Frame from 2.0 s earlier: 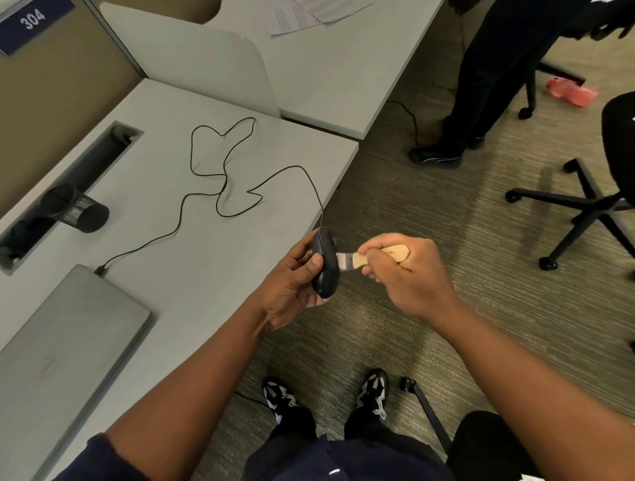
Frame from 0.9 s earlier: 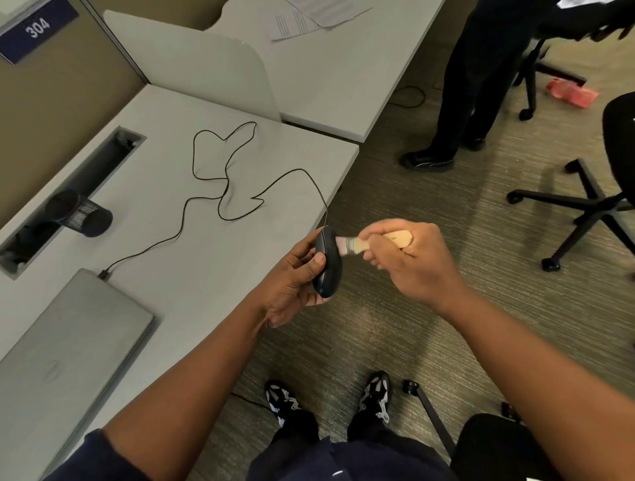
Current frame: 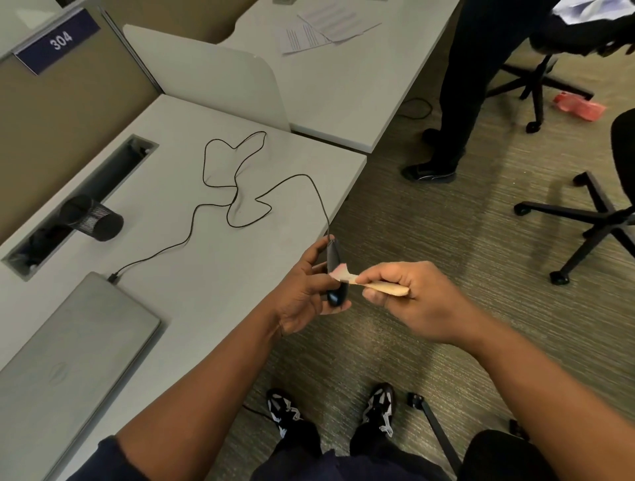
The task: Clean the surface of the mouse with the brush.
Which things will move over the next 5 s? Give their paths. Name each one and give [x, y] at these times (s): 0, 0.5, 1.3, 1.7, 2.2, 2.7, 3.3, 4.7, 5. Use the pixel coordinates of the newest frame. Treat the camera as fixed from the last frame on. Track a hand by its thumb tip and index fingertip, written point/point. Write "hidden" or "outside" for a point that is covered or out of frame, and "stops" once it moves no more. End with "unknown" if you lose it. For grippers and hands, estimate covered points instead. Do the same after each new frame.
black wired computer mouse: [335, 270] [329, 262] [329, 257] [324, 256] [332, 262] [327, 260] [322, 258] [331, 260] [331, 264]
small wooden-handled brush: [370, 284] [381, 269] [371, 280] [385, 276] [402, 236] [381, 270] [389, 250] [378, 271] [391, 274]
left hand: [340, 287]/[338, 242] [328, 250]/[328, 240] [317, 240]/[350, 249] [317, 243]/[345, 240] [326, 251]/[341, 250] [318, 243]/[343, 251] [334, 247]/[352, 244] [321, 240]/[345, 246] [320, 248]/[342, 249]
right hand: [368, 294]/[354, 282] [377, 274]/[367, 266] [374, 288]/[363, 279] [392, 277]/[380, 271] [403, 243]/[395, 232] [385, 266]/[374, 264] [391, 255]/[382, 246] [378, 280]/[366, 265] [390, 270]/[383, 267]

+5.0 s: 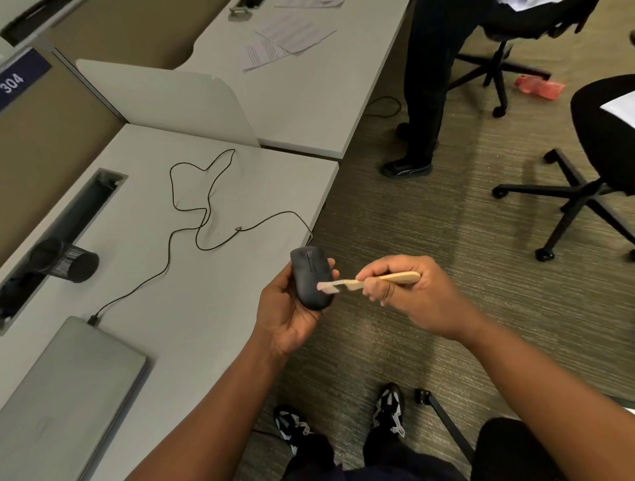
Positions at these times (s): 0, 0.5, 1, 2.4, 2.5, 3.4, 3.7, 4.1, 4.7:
black wired computer mouse: [312, 278] [338, 289] [352, 289] [347, 298] [345, 299] [345, 302] [346, 304] [344, 303] [344, 296]
small wooden-handled brush: [368, 283] [387, 256] [384, 261] [385, 267] [389, 281] [383, 277] [381, 273] [384, 280] [395, 251]
left hand: [298, 264]/[322, 261] [320, 274]/[331, 259] [357, 324]/[344, 256] [354, 344]/[329, 245] [352, 344]/[325, 245] [351, 348]/[323, 249] [350, 348]/[324, 249] [349, 347]/[325, 252] [346, 341]/[326, 253]
right hand: [366, 279]/[359, 277] [388, 248]/[380, 248] [390, 255]/[376, 253] [384, 268]/[377, 270] [387, 272]/[381, 279] [384, 263]/[373, 272] [381, 265]/[371, 274] [383, 268]/[374, 278] [397, 248]/[389, 248]

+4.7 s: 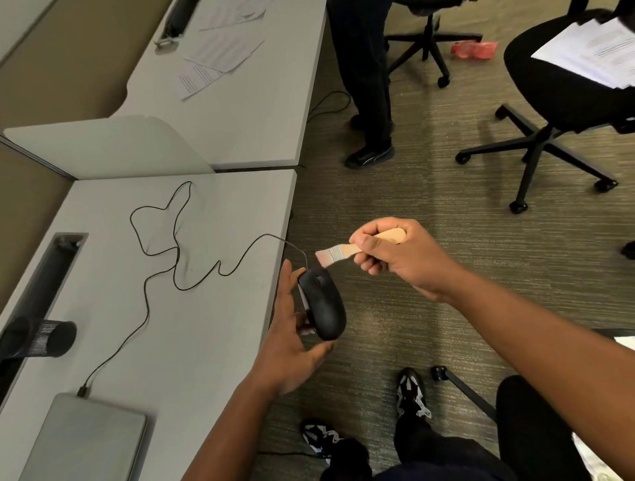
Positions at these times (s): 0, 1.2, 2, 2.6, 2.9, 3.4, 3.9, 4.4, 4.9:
small wooden-handled brush: [360, 247] [361, 258] [357, 257] [355, 260] [358, 260] [369, 278] [357, 275] [344, 263] [350, 265]
left hand: [336, 348]/[294, 266] [339, 349]/[296, 264] [340, 355]/[298, 267] [341, 351]/[296, 264] [344, 353]/[301, 265] [344, 353]/[302, 265] [350, 357]/[306, 267] [347, 356]/[303, 265] [345, 354]/[301, 266]
right hand: [360, 244]/[354, 246] [360, 252]/[354, 256] [356, 259]/[350, 259] [358, 263]/[349, 262] [356, 266]/[348, 265] [362, 267]/[359, 276] [351, 262]/[348, 277] [339, 256]/[335, 268] [347, 261]/[343, 268]

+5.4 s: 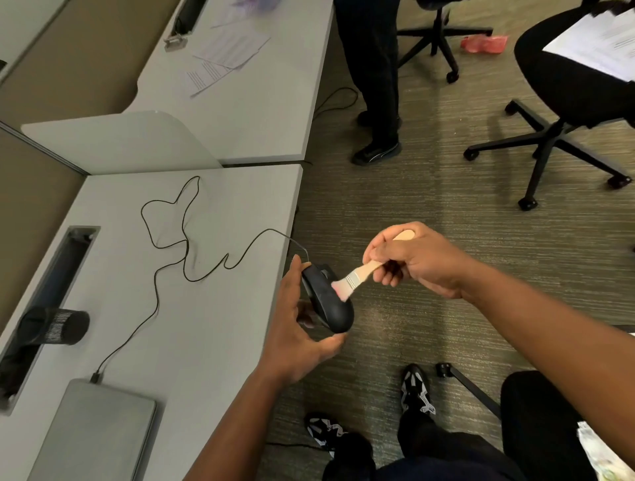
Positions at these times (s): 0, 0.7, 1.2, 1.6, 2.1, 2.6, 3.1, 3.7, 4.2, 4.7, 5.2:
black wired computer mouse: [328, 299] [328, 299] [322, 295] [322, 291] [324, 289] [334, 295] [332, 293] [323, 284] [323, 283] [316, 275] [322, 272]
small wooden-handled brush: [373, 265] [374, 280] [372, 304] [367, 297] [376, 262] [371, 250] [376, 254] [371, 255] [353, 242] [358, 277] [388, 258]
left hand: [347, 343]/[303, 259] [349, 343]/[307, 259] [346, 337]/[299, 257] [350, 331]/[295, 255] [349, 329]/[300, 254] [355, 336]/[312, 260] [355, 334]/[310, 257] [348, 324]/[297, 249] [344, 323]/[298, 250] [345, 312]/[289, 244] [349, 310]/[295, 240]
right hand: [372, 255]/[366, 263] [362, 278]/[357, 285] [371, 313]/[364, 316] [365, 298]/[359, 304] [375, 264]/[368, 269] [370, 250]/[363, 253] [378, 251]/[370, 253] [371, 261]/[364, 262] [353, 245]/[345, 246] [362, 274]/[355, 279] [384, 261]/[379, 264]

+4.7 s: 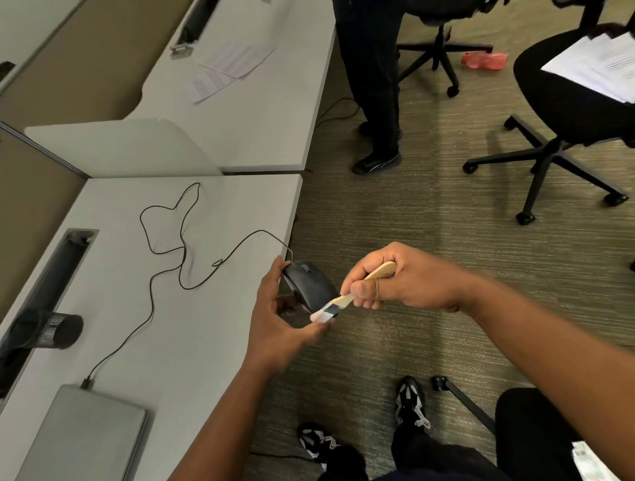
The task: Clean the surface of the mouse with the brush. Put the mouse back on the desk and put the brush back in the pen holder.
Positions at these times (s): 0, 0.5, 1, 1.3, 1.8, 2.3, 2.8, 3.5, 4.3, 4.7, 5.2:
black wired computer mouse: [312, 289] [319, 284] [327, 300] [311, 307] [260, 294] [224, 284] [202, 293] [188, 264] [178, 260] [175, 259] [166, 272]
small wooden-handled brush: [353, 293] [383, 274] [357, 256] [331, 247] [291, 260] [253, 259] [226, 268] [205, 247] [192, 245] [187, 244] [116, 269]
left hand: [339, 327]/[286, 256] [343, 325]/[292, 252] [347, 342]/[307, 261] [334, 350]/[296, 268] [295, 328]/[248, 262] [263, 317]/[219, 266] [214, 316]/[200, 283] [194, 290]/[181, 268] [187, 273]/[177, 264] [183, 266]/[174, 261] [118, 330]/[107, 328]
right hand: [357, 290]/[350, 294] [380, 277]/[374, 280] [355, 255]/[348, 256] [329, 248]/[322, 249] [271, 294]/[275, 261] [239, 304]/[243, 263] [222, 310]/[216, 276] [207, 281]/[202, 255] [192, 278]/[188, 252] [184, 273]/[186, 252] [121, 276]/[117, 272]

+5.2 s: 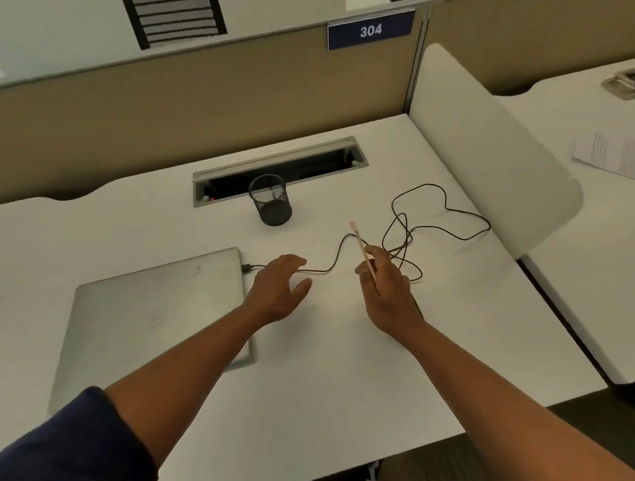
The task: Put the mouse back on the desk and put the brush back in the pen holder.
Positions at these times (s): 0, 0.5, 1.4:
black wired computer mouse: [391, 311] [372, 316] [372, 316]
small wooden-handled brush: [365, 253] [278, 186] [262, 198]
left hand: [305, 281]/[299, 263] [232, 293]/[223, 254] [222, 303]/[223, 251]
right hand: [363, 267]/[361, 252] [282, 188]/[280, 183] [275, 210]/[264, 190]

